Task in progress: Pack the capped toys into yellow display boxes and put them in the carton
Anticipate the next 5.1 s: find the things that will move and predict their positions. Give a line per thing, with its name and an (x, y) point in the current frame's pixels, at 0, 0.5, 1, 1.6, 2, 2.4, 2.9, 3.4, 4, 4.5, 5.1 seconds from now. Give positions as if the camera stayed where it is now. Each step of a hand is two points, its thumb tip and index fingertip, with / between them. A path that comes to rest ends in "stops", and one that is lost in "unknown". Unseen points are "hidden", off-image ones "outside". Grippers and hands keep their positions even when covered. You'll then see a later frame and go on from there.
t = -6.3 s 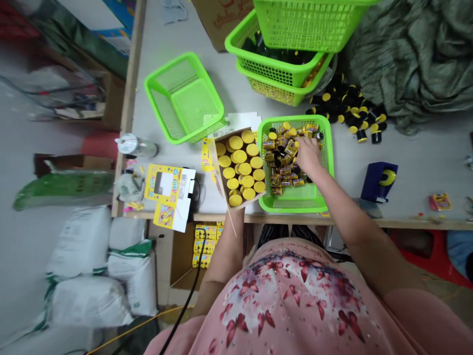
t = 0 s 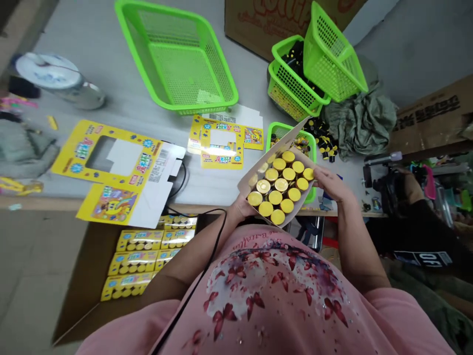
yellow display box filled with capped toys: (279, 183) (287, 228) (291, 209) (291, 202) (291, 202) (288, 200) (291, 207) (292, 202) stops
right hand: (311, 170)/(301, 164) (309, 228)/(302, 221) (311, 215)/(300, 212) (306, 211)/(300, 207) (297, 214)/(299, 200) (302, 201)/(295, 197) (304, 208)/(296, 203) (301, 213)/(296, 198) (299, 213)/(291, 205) (296, 217)/(290, 207) (335, 193)/(333, 195)

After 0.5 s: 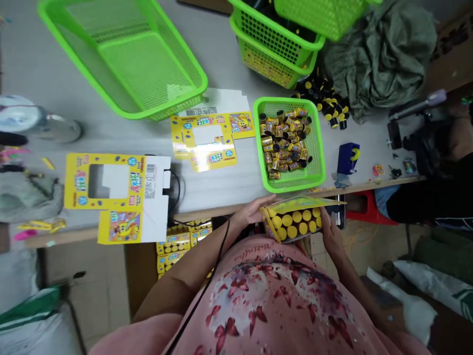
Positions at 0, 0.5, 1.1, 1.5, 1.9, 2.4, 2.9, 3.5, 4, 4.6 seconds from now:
yellow display box filled with capped toys: (296, 220) (298, 197) (297, 190) (297, 190) (294, 188) (297, 196) (298, 190) (296, 188) stops
left hand: (276, 197)/(285, 202) (280, 171)/(286, 177) (269, 188)/(263, 178) (276, 191)/(272, 181) (278, 185)/(269, 180) (282, 191)/(278, 188) (280, 205)/(285, 190) (283, 205)/(284, 189) (284, 207)/(288, 192) (336, 180)/(342, 171)
right hand: (322, 216)/(315, 207) (323, 200)/(312, 197) (317, 196)/(311, 190) (308, 201)/(308, 184) (310, 185)/(303, 181) (315, 192)/(305, 188) (311, 200)/(303, 183) (309, 200)/(299, 191) (308, 204)/(298, 194) (352, 167)/(349, 169)

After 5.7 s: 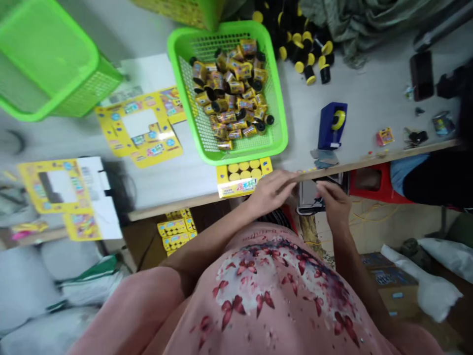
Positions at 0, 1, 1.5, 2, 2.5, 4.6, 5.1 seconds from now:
yellow display box filled with capped toys: (243, 177) (248, 177) (249, 177) (241, 218) (185, 257) hidden hidden
left hand: (292, 181)/(298, 174) (250, 196)/(255, 187) (240, 196)/(236, 184) (209, 229)/(215, 218) (169, 270)/(175, 242) unknown
right hand: (317, 185)/(314, 182) (252, 195)/(265, 174) (263, 163)/(271, 167) (254, 202)/(261, 187) (194, 249)/(197, 223) unknown

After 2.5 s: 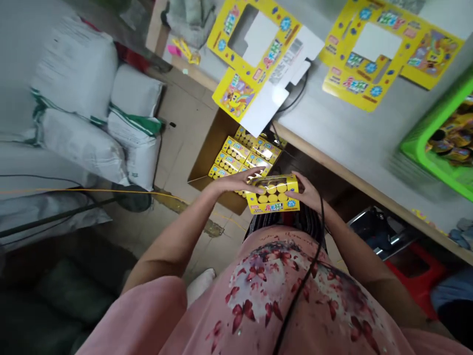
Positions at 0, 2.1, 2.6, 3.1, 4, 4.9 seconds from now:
empty yellow folding display box: (377, 44) (377, 44) (377, 44) (377, 44) (363, 56) (407, 66)

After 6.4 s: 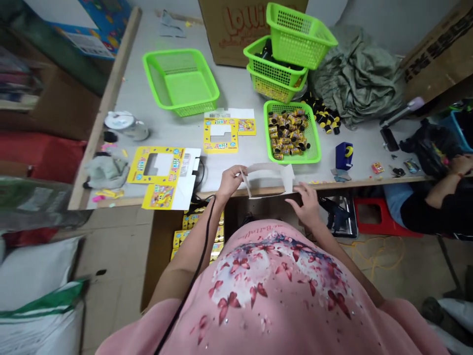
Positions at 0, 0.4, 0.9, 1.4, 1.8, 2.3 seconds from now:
empty yellow folding display box: (269, 181) (270, 180) (269, 182) (272, 186) (269, 189) (275, 199)
left hand: (243, 176)/(247, 176) (247, 176)/(254, 172) (256, 181)/(256, 165) (261, 180)/(263, 174) (261, 182)/(259, 169) (261, 175)/(262, 171)
right hand: (286, 197)/(288, 191) (261, 176)/(266, 181) (285, 170)/(279, 165) (285, 181)/(280, 175) (276, 183)/(277, 178) (274, 180)/(273, 188)

